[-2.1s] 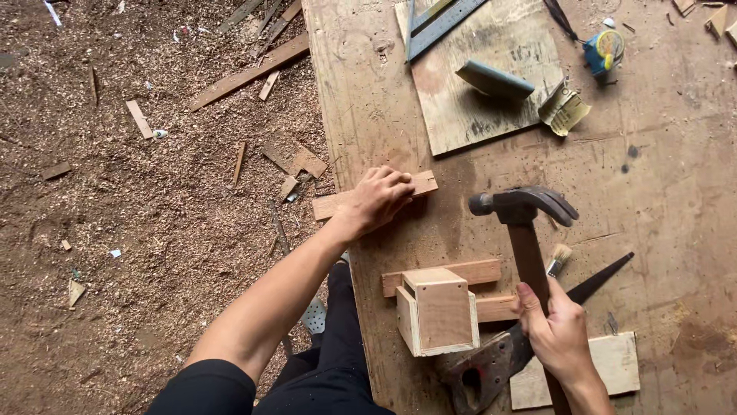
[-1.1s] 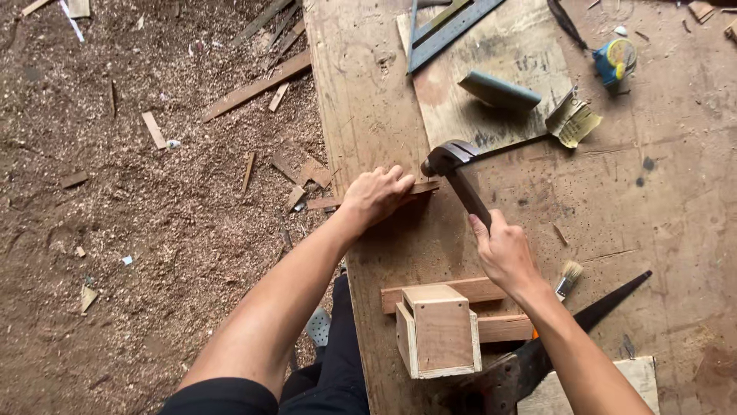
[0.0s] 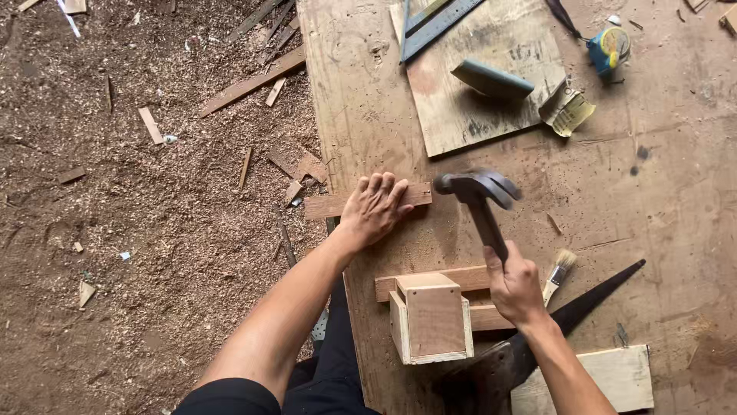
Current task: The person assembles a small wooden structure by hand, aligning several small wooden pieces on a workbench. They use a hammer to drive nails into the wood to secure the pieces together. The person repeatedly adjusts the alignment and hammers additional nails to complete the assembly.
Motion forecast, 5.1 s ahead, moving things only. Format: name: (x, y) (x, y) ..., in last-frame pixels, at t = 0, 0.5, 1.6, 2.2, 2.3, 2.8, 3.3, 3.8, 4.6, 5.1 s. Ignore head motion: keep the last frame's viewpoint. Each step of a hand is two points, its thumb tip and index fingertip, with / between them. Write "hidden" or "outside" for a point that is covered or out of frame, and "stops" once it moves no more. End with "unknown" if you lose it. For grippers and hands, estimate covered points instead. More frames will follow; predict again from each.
claw hammer with wooden handle: (491, 236) (500, 239) (488, 219) (503, 226) (497, 224) (483, 215) (511, 256) (514, 262) stops
flat wooden slat with a nail at one end: (368, 201) (384, 201) (383, 204) (384, 206) (381, 205) (384, 205) (351, 235) (358, 264) (418, 356) (418, 319)
left hand: (408, 205)/(399, 181) (408, 183)/(401, 176) (406, 201)/(400, 181) (409, 204)/(395, 186) (404, 202)/(396, 188) (409, 203)/(397, 188) (346, 187)/(374, 198) (337, 213)/(377, 216) (413, 289)/(449, 295) (406, 279)/(387, 269)
right hand: (488, 251)/(486, 260) (500, 222)/(486, 240) (482, 231)/(486, 233) (496, 234)/(497, 237) (493, 236)/(496, 236) (477, 230)/(480, 238) (505, 235)/(498, 248) (512, 239)/(502, 253) (445, 279)/(443, 255) (430, 375)/(440, 326)

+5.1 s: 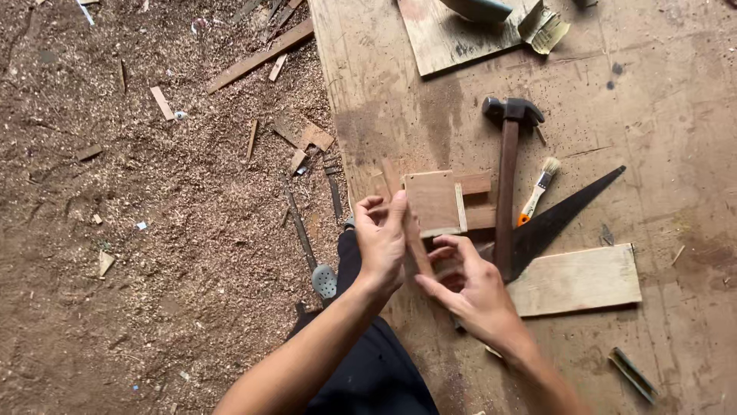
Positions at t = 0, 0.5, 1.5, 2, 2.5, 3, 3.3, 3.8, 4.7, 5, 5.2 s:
claw hammer with wooden handle: (507, 179) (507, 179) (507, 179) (507, 179) (507, 179) (534, 170) (585, 161) (511, 245) (517, 329) (527, 305) (495, 308)
flat wooden slat with a nail at one end: (412, 236) (467, 203) (475, 222) (481, 221) (480, 217) (484, 219) (485, 219) (485, 210) (488, 218) (467, 219) (488, 221)
left hand: (399, 197)/(384, 197) (401, 205)/(374, 184) (421, 245)/(417, 214) (421, 247)/(419, 212) (421, 243)/(416, 209) (420, 246)/(419, 211) (423, 249)/(420, 209) (424, 236)/(420, 199) stops
right hand: (422, 282)/(433, 241) (488, 236)/(487, 195) (498, 238)/(476, 209) (462, 241)/(453, 208) (482, 205)/(488, 177) (524, 182)/(528, 180) (568, 176)/(577, 156) (516, 265)/(513, 276) (516, 338)/(521, 325) (522, 319)/(527, 306) (502, 306)/(503, 299)

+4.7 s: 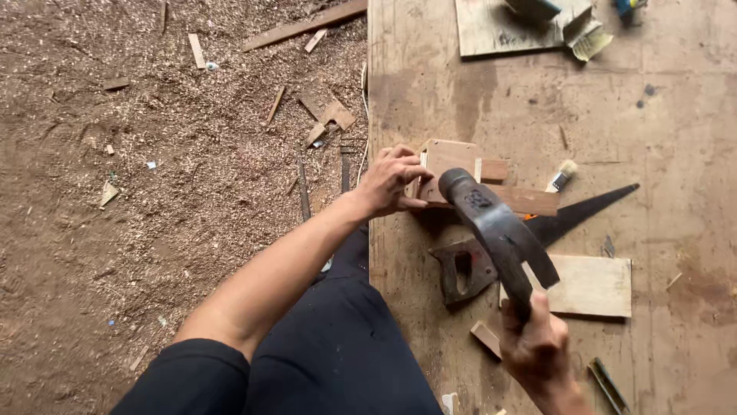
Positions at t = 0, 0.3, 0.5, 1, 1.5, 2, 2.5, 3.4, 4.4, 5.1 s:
claw hammer with wooden handle: (516, 288) (527, 271) (496, 270) (481, 262) (485, 272) (518, 230) (563, 210) (529, 91) (478, 79) (526, 80)
flat wooden slat with a nail at one end: (495, 198) (475, 196) (494, 201) (493, 200) (493, 204) (484, 193) (452, 103) (430, 43) (430, 39) (410, 39)
left hand: (425, 209)/(427, 175) (427, 211)/(429, 176) (426, 211)/(431, 176) (423, 213)/(429, 178) (421, 211)/(425, 178) (420, 201)/(422, 172) (406, 127)/(402, 97) (399, 100)/(390, 75) (394, 89)/(395, 68) (394, 72)/(427, 47)
right hand: (508, 305)/(513, 296) (515, 291)/(521, 280) (498, 276)/(499, 272) (488, 284)/(486, 284) (489, 290)/(489, 281) (506, 254)/(502, 263) (540, 238)/(538, 253) (518, 138)/(518, 157) (491, 126)/(494, 135) (524, 122)/(521, 134)

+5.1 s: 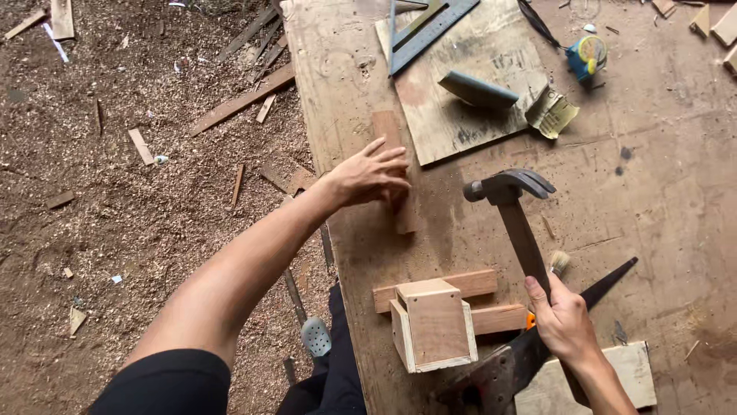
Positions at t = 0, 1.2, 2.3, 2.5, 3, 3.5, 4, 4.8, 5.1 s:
claw hammer with wooden handle: (532, 263) (487, 238) (504, 265) (503, 263) (516, 263) (487, 260) (493, 253) (503, 261) (497, 265)
flat wooden slat with a nail at one end: (394, 173) (378, 184) (391, 199) (392, 199) (384, 183) (385, 188) (386, 186) (385, 190) (386, 179)
left hand: (383, 206)/(413, 180) (398, 193)/(397, 174) (421, 201)/(419, 170) (424, 202)/(418, 170) (421, 185)/(411, 179) (417, 197)/(410, 186) (419, 197)/(409, 182) (419, 206)/(422, 183) (418, 189)/(415, 170)
right hand: (530, 279)/(527, 280) (485, 254)/(489, 260) (502, 271)/(490, 286) (503, 262)/(488, 275) (511, 268)/(500, 281) (487, 260)/(478, 272) (485, 260)/(481, 264) (497, 266)/(493, 277) (491, 275)/(490, 278)

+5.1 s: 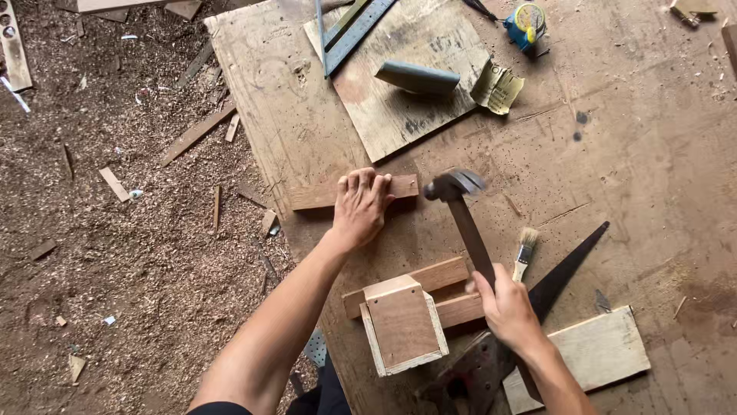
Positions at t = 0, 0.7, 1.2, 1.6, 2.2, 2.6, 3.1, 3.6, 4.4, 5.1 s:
claw hammer with wooden handle: (481, 263) (482, 243) (539, 246) (485, 250) (495, 264) (512, 269) (490, 303) stops
flat wooden slat with a nail at one end: (355, 193) (356, 188) (357, 191) (358, 201) (352, 224) (353, 361) (400, 369) (524, 322) (466, 346) (472, 314)
small wooden box with attached leg: (404, 326) (404, 326) (404, 326) (404, 326) (404, 326) (404, 326) (404, 326) (404, 326) (415, 333) (397, 352)
plain wooden slat: (416, 279) (416, 279) (416, 279) (416, 279) (416, 279) (416, 279) (416, 279) (416, 279) (416, 279) (444, 276)
left hand: (389, 197)/(382, 177) (394, 205)/(385, 177) (392, 194)/(384, 177) (391, 199)/(386, 181) (346, 189)/(366, 197) (325, 299)/(387, 295) (365, 337)/(363, 315) (427, 409)/(380, 331) (409, 360)/(387, 287) (378, 283)/(394, 267)
right hand: (476, 274)/(478, 275) (478, 264)/(485, 272) (520, 273)/(518, 273) (478, 261)/(488, 275) (492, 251)/(483, 272) (495, 276)/(504, 281) outside/(459, 372) (512, 371)/(528, 340) (479, 375)/(476, 332) (434, 343)/(472, 325)

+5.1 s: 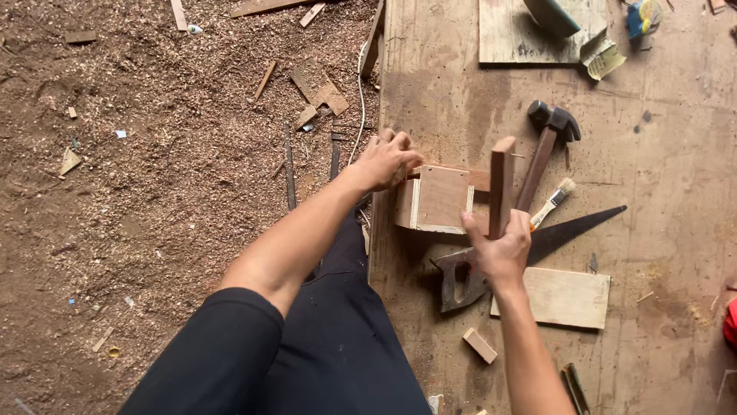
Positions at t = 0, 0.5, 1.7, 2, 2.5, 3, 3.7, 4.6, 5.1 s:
flat wooden slat with a nail at one end: (501, 202) (455, 185) (486, 218) (486, 218) (484, 219) (488, 216) (487, 212) (490, 208) (492, 200)
plain wooden slat: (470, 179) (477, 183) (492, 174) stops
left hand: (402, 168)/(422, 160) (405, 183)/(414, 160) (425, 239)/(437, 199) (428, 238)/(438, 200) (425, 238)/(435, 201) (425, 236)/(433, 199) (437, 232)/(441, 191) (452, 216)/(453, 199) (451, 208)/(450, 194)
right hand: (460, 214)/(488, 218) (415, 206)/(478, 189) (488, 238)/(486, 203) (486, 240)/(485, 203) (484, 239)/(484, 204) (469, 235)/(465, 199) (469, 231)/(466, 196) (469, 228)/(466, 192) (522, 163)/(546, 165)

